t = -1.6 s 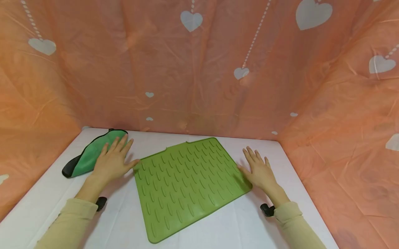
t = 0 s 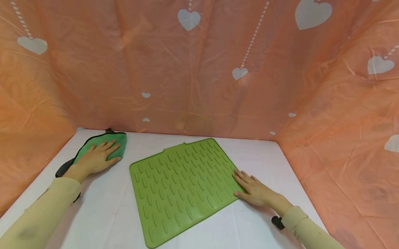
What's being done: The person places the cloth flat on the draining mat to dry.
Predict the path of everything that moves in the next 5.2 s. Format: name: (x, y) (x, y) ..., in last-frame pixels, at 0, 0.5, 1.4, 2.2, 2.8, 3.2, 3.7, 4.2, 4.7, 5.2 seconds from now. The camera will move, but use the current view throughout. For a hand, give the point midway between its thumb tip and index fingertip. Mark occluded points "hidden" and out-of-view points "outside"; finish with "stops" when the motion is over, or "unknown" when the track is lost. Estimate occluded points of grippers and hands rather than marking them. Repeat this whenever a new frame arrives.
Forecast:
green cloth with black trim: (92, 152) (94, 151) (107, 149) (166, 140) (197, 163) (195, 177) (192, 181) (194, 182) (187, 183) (186, 184)
left hand: (118, 151) (116, 147) (112, 133) (170, 126) (204, 155) (206, 180) (206, 196) (193, 190) (162, 185) (155, 194)

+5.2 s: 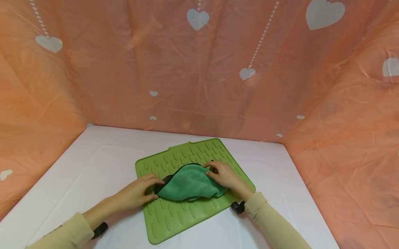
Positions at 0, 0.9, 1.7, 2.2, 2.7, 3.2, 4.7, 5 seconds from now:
green cloth with black trim: (190, 183) (191, 176) (192, 162) (191, 160) stops
left hand: (159, 191) (155, 172) (159, 150) (160, 151) (160, 152) (159, 152) (181, 173) (180, 169)
right hand: (202, 170) (208, 159) (215, 148) (213, 149) (211, 150) (215, 151) (206, 168) (208, 165)

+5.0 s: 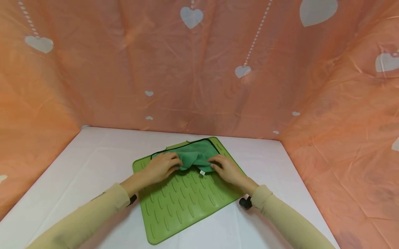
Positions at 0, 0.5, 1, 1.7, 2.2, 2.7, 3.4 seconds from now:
green cloth with black trim: (190, 156) (193, 165) (189, 169) (189, 170) (188, 170) (189, 172) (193, 179)
left hand: (178, 168) (170, 169) (165, 179) (175, 207) (175, 206) (176, 209) (174, 225)
right hand: (206, 163) (216, 160) (217, 166) (225, 177) (222, 173) (228, 170) (236, 194)

